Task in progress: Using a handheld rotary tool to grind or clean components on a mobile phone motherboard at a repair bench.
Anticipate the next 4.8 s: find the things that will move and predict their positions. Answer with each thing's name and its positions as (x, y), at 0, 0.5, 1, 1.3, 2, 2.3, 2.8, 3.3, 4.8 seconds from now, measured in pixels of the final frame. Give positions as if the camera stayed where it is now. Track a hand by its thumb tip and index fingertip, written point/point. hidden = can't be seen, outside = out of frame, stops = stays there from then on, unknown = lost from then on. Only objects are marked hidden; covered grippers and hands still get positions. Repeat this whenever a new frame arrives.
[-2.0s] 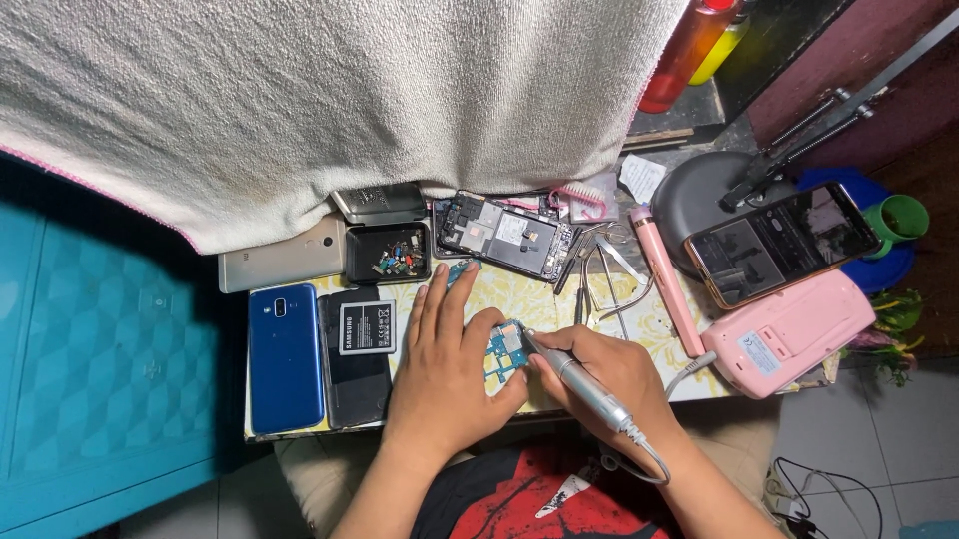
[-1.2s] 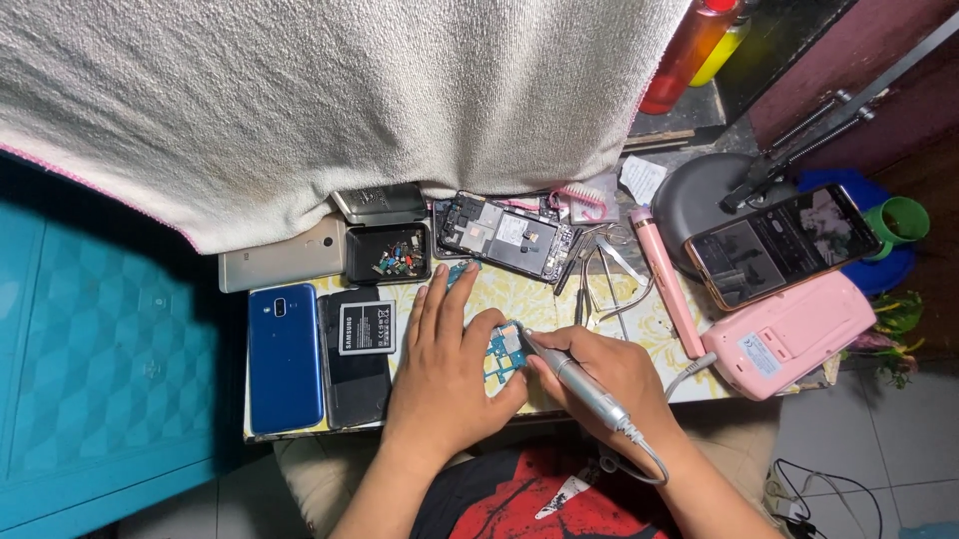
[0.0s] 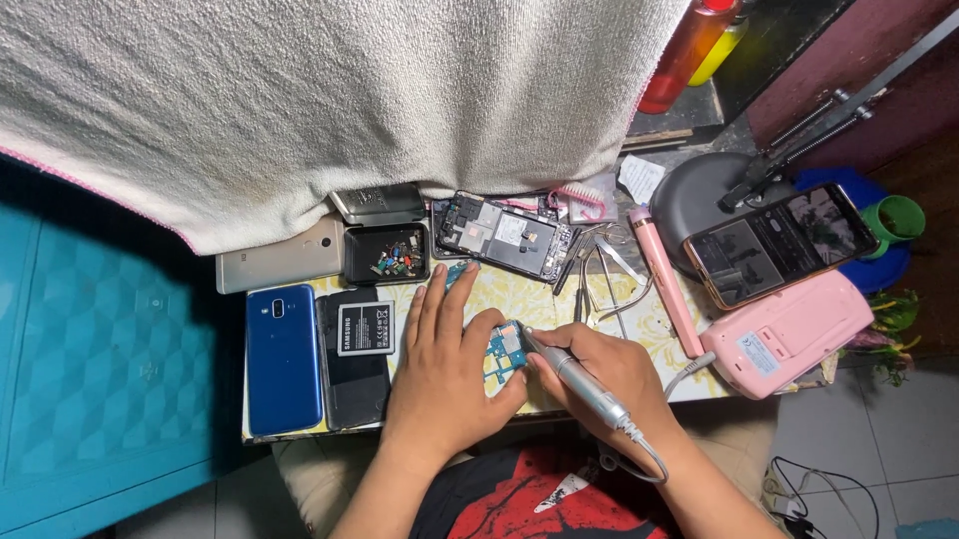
silver rotary tool handpiece: (578, 382) (581, 383) (585, 383) (603, 364) (604, 348) (599, 349) (591, 339) stops
left hand: (518, 372)/(499, 317) (517, 370)/(498, 316) (515, 371)/(493, 310) (526, 376)/(492, 305) (524, 369)/(486, 304) (523, 367)/(484, 306) stops
right hand: (533, 366)/(542, 340) (532, 366)/(540, 339) (534, 369)/(540, 341) (550, 350)/(548, 329) (548, 332)/(554, 339) (544, 335)/(553, 342) (537, 330)/(545, 339) stops

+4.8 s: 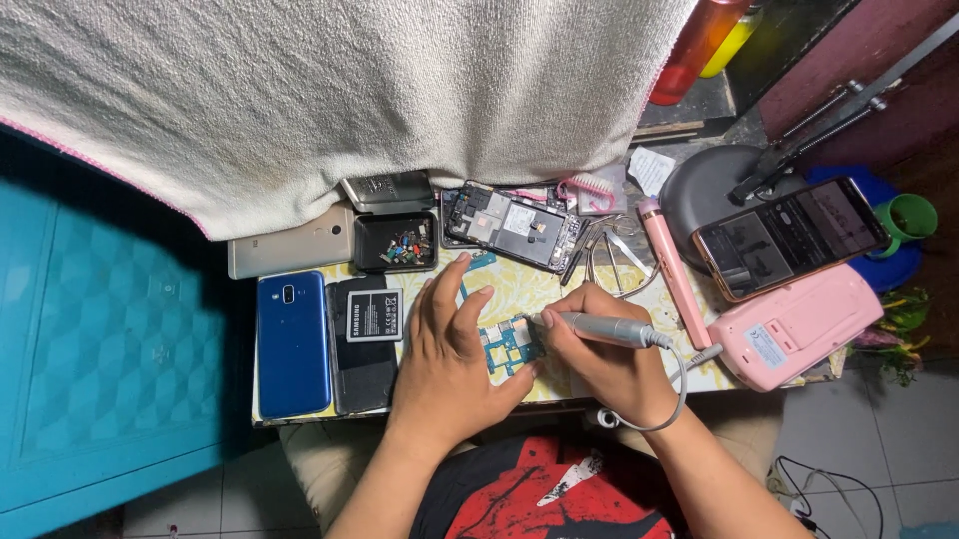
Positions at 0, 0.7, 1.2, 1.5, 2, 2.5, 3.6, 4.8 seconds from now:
right hand: (546, 318)/(555, 328) (543, 320)/(550, 327) (542, 319)/(545, 324) (539, 319)/(543, 324) (541, 319)/(544, 322) (543, 318)/(548, 323) (537, 332)/(543, 337) (532, 339)/(535, 337)

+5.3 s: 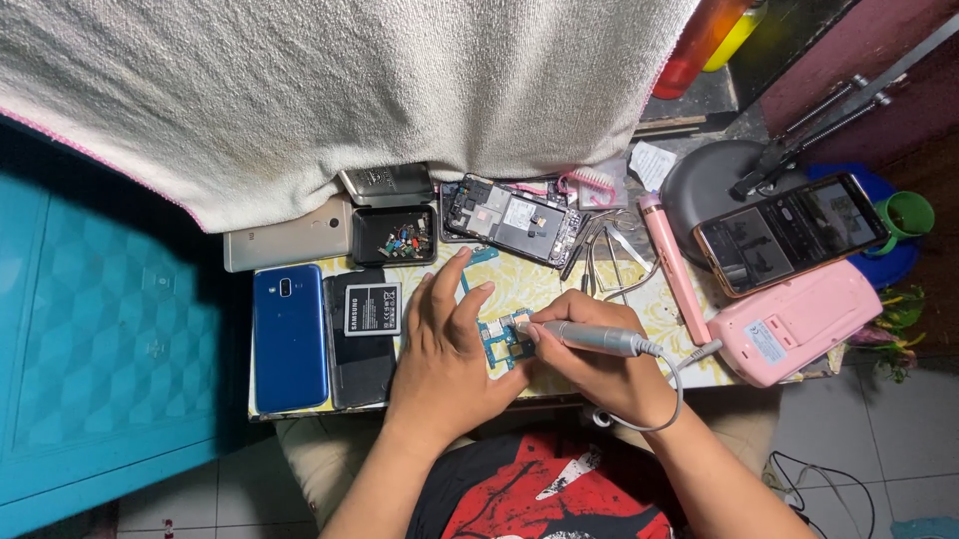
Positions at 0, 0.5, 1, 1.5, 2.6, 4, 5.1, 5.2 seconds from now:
silver rotary tool handpiece: (586, 335) (584, 337) (586, 335) (584, 334) (531, 359) (536, 377) (525, 389) (526, 378)
small pink cleaning brush: (587, 180) (587, 180) (587, 180) (587, 180) (580, 182) (573, 333) (585, 282) (564, 315)
left hand: (537, 354)/(488, 294) (539, 356)/(488, 295) (533, 357)/(487, 294) (532, 357)/(488, 294) (536, 372)/(544, 369) (551, 381)/(553, 373) (514, 368)/(555, 384) (517, 367)/(558, 376)
right hand: (530, 334)/(534, 335) (529, 337)/(533, 335) (530, 332)/(535, 330) (531, 331)/(536, 327) (622, 210)/(611, 199) (605, 357)/(607, 354) (613, 307)/(622, 306) (596, 334)/(600, 330)

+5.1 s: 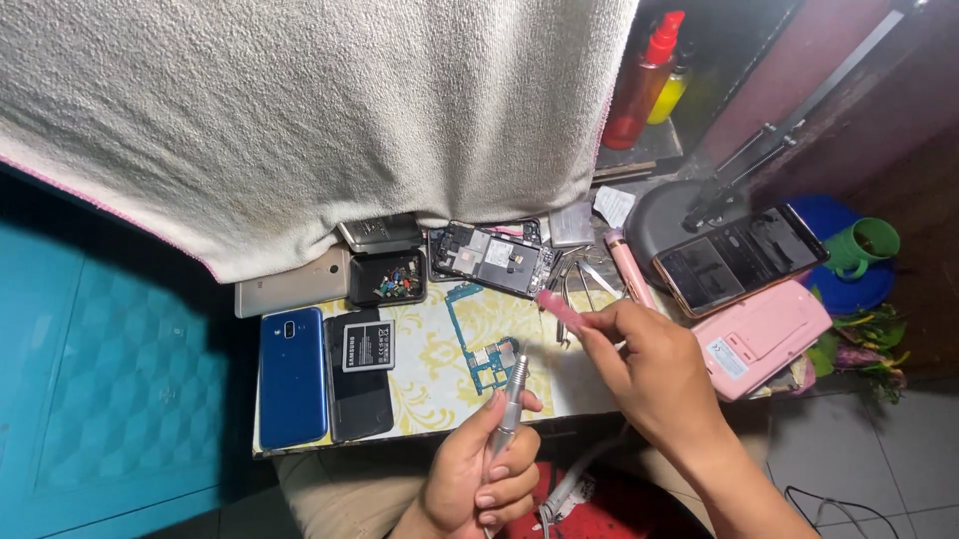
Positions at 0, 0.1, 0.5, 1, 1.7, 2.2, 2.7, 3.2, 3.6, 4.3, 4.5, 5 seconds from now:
silver rotary tool handpiece: (509, 412) (510, 402) (520, 401) (579, 390) (670, 372) (624, 329) (610, 273) (618, 284) (606, 288) stops
small pink cleaning brush: (559, 311) (540, 341) (572, 236) (583, 219) stops
left hand: (498, 393)/(536, 406) (502, 392)/(540, 400) (522, 405)/(542, 391) (621, 416)/(581, 416) (675, 377)/(657, 389) (640, 340)/(653, 313) (635, 262)/(634, 264) (592, 280)/(592, 249) (592, 335)/(575, 334) (471, 401)/(455, 355) (471, 409)/(460, 352) (485, 382)/(484, 364)
right hand: (585, 333)/(594, 331) (569, 357)/(573, 353) (613, 246)/(621, 249) (719, 338)/(719, 328) (701, 377)/(707, 353) (677, 418)/(682, 385) (612, 337)/(632, 313) (622, 331)/(640, 318) (600, 334)/(629, 317) (515, 398)/(510, 356) (506, 397)/(510, 334) (547, 382)/(518, 349)

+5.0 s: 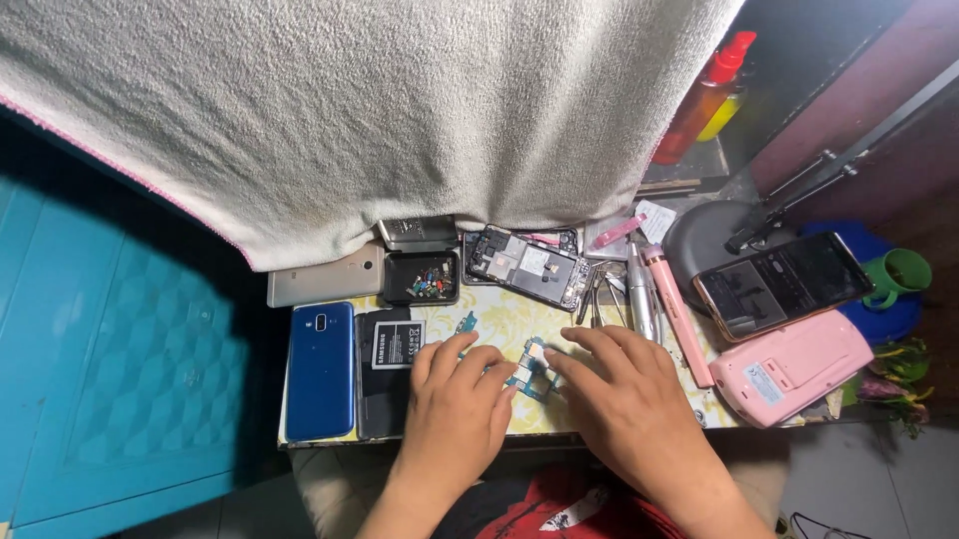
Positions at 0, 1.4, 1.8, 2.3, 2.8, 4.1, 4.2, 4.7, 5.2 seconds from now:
blue phone motherboard: (533, 371) (543, 350) stops
pink pen-shaped tool: (677, 316) (677, 316) (677, 316) (677, 316) (665, 286) (551, 375) (547, 379) (524, 382) (508, 365)
small round pink cap: (652, 252) (652, 252) (652, 252) (652, 252) (655, 259) (572, 352) (571, 354) (619, 313) (653, 282)
left hand: (512, 387)/(512, 369) (531, 388)/(522, 370) (529, 387)/(520, 369) (531, 384)/(522, 367) (531, 387)/(522, 367) (571, 380)/(572, 350) (570, 382)/(572, 348) (549, 385)/(535, 357) (511, 373)/(517, 347)
right hand: (576, 391)/(549, 357) (795, 106)/(785, 86) (791, 88)/(772, 92) (704, 286)/(717, 308) (694, 322)/(685, 332) (601, 358)/(618, 388) (575, 347)/(605, 382) (617, 314)/(636, 335) (740, 259)/(716, 249)

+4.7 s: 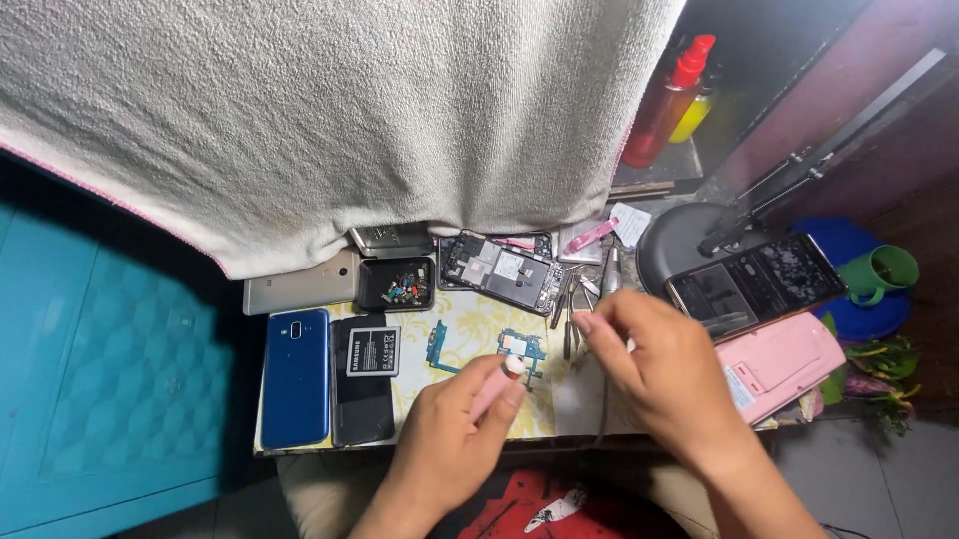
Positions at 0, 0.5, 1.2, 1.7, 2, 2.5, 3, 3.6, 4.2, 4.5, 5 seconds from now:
pink pen-shaped tool: (491, 389) (475, 372) (474, 370) (456, 373) (452, 376) (467, 396) (484, 397) (478, 418) (470, 422) (472, 421) (477, 403)
small round pink cap: (584, 319) (620, 285) (665, 243) stops
small metal rotary bit: (574, 358) (574, 358) (574, 358) (561, 358) (554, 358) (541, 358) (524, 364) (521, 389) (513, 400) (514, 399) (510, 380)
left hand: (516, 392)/(505, 362) (478, 380)/(487, 353) (476, 380)/(486, 356) (459, 384)/(470, 359) (453, 390)/(463, 363) (474, 401)/(486, 378) (491, 404)/(509, 354) (498, 414)/(518, 378) (496, 413)/(523, 411) (501, 410)/(525, 418) (492, 388)/(481, 435)
right hand: (581, 320)/(602, 340) (712, 261)/(689, 251) (571, 289)/(597, 287) (599, 279)/(597, 287) (588, 285)/(591, 290) (566, 371)/(565, 374) (543, 363)/(535, 360) (536, 388)/(519, 387) (527, 399)/(514, 398) (523, 398)/(510, 398) (518, 376)/(516, 382)

